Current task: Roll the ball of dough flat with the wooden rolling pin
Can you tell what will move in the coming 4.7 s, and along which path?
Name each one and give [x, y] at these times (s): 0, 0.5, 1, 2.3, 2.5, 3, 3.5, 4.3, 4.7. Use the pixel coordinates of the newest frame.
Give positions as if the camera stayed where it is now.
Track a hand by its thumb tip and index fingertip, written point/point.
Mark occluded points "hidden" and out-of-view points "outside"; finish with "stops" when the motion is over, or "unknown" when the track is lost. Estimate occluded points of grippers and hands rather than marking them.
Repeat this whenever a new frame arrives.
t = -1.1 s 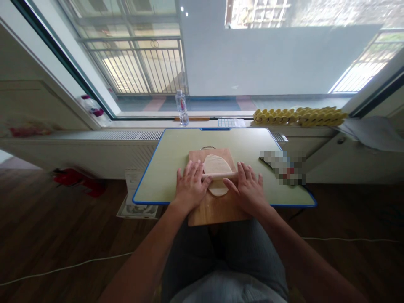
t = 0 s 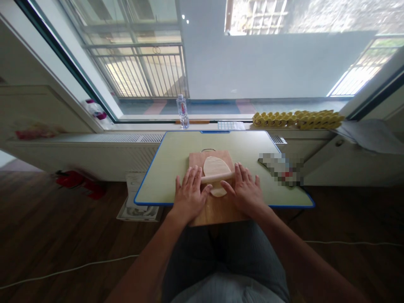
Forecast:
wooden rolling pin: [213, 178] [214, 175] [211, 177] [217, 173] [213, 170] [212, 167] [212, 167] [211, 168] [209, 158]
left hand: [209, 185]/[201, 169] [213, 185]/[205, 167] [215, 191]/[205, 172] [211, 185]/[203, 169] [210, 178]/[202, 164] [208, 170]/[203, 160] [207, 168]/[204, 159] [205, 171]/[202, 160] [205, 150]/[201, 148]
right hand: [223, 180]/[235, 164] [218, 169]/[232, 157] [229, 189]/[234, 172] [238, 188]/[241, 173] [233, 178]/[235, 164] [223, 166]/[229, 156] [222, 167]/[229, 157] [219, 169]/[228, 158] [213, 148]/[224, 145]

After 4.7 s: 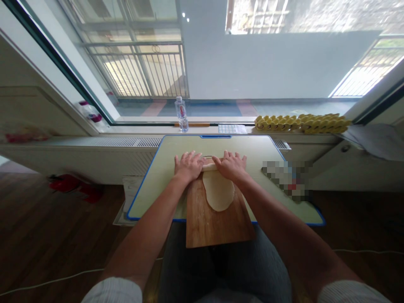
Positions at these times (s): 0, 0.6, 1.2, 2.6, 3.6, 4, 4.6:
wooden rolling pin: [209, 167] [209, 185] [210, 167] [210, 178] [209, 165] stops
left hand: [205, 158]/[201, 154] [206, 198]/[202, 180] [205, 160]/[202, 155] [208, 181]/[206, 171] [205, 153]/[202, 150] [205, 152]/[202, 150] [206, 159]/[203, 155]
right hand: [214, 156]/[225, 152] [224, 196]/[232, 177] [214, 158]/[224, 152] [219, 162]/[223, 158] [215, 144]/[221, 145] [215, 144]/[221, 145] [215, 151]/[222, 149]

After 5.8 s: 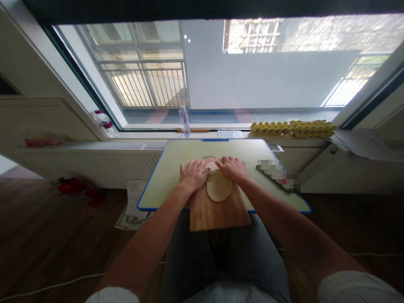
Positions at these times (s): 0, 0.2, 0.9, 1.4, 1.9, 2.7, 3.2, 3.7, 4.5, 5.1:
wooden rolling pin: [211, 173] [211, 170] [211, 171] [209, 185] [209, 182] [211, 173] [211, 168] [210, 166] stops
left hand: [209, 168]/[204, 162] [209, 162]/[204, 159] [209, 166]/[205, 161] [211, 196]/[207, 181] [210, 190]/[207, 177] [209, 169]/[208, 163] [208, 158]/[206, 156] [208, 154]/[205, 153] [206, 148]/[203, 151] [206, 149]/[203, 152]

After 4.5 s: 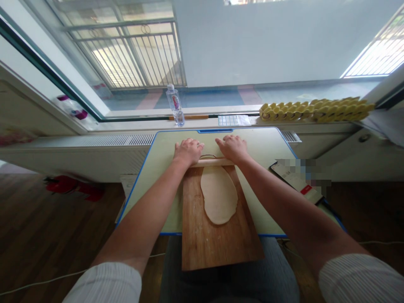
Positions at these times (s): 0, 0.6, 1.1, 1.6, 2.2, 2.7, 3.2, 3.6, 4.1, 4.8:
wooden rolling pin: [209, 162] [209, 163] [209, 166] [210, 167] [209, 171] [210, 175] [211, 185] [207, 201] [212, 191] [212, 192]
left hand: [203, 144]/[200, 146] [203, 145]/[200, 148] [204, 151]/[202, 152] [205, 155]/[203, 152] [205, 160]/[202, 154] [204, 166]/[200, 158] [205, 182]/[200, 169] [208, 216]/[201, 193] [201, 164]/[197, 160] [204, 172]/[199, 162]
right hand: [217, 138]/[223, 142] [217, 139]/[223, 144] [215, 146]/[220, 143] [215, 148]/[223, 144] [215, 153]/[224, 148] [219, 160]/[231, 152] [222, 176]/[233, 167] [229, 201]/[238, 181] unknown

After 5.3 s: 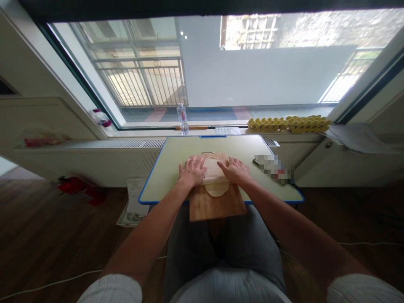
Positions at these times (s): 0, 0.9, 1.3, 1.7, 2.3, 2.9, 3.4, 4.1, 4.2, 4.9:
wooden rolling pin: [211, 181] [213, 185] [214, 198] [213, 182] [215, 185] [219, 169] [217, 147] [220, 150] stops
pale dough: [215, 177] [215, 177] [215, 177] [215, 177] [216, 177] [217, 177] [217, 174] [220, 164] [221, 160] [214, 166]
left hand: [206, 166]/[202, 159] [206, 179]/[203, 169] [208, 196]/[204, 180] [209, 172]/[205, 163] [211, 184]/[208, 172] [207, 188]/[205, 175] [219, 196]/[217, 196] [212, 175]/[214, 176] [214, 161]/[214, 163] [209, 157]/[210, 153]
right hand: [218, 161]/[228, 158] [225, 179]/[230, 172] [229, 200]/[235, 186] [221, 169]/[229, 161] [224, 181]/[229, 169] [230, 176]/[230, 173] [221, 151]/[222, 151] stops

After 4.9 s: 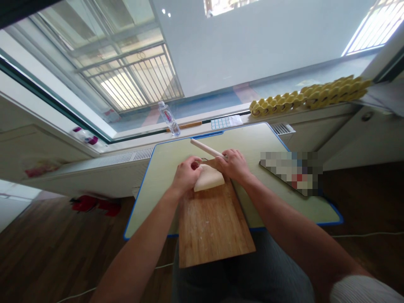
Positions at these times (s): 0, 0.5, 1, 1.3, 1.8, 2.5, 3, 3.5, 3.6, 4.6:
wooden rolling pin: [216, 155] [216, 155] [217, 152] [218, 151] [218, 152] [219, 152] [216, 155] [217, 173] [219, 172] [221, 171]
pale dough: [208, 178] [210, 177] [208, 178] [208, 177] [208, 175] [204, 191] [207, 196] [201, 197] [202, 196] [207, 201]
left hand: [201, 169]/[202, 162] [219, 174]/[219, 162] [224, 179]/[213, 163] [216, 187]/[213, 172] [206, 184]/[207, 181] [204, 179]/[202, 180] [202, 197]/[199, 184] [192, 197]/[192, 183] [197, 195]/[194, 185] [198, 198]/[203, 189]

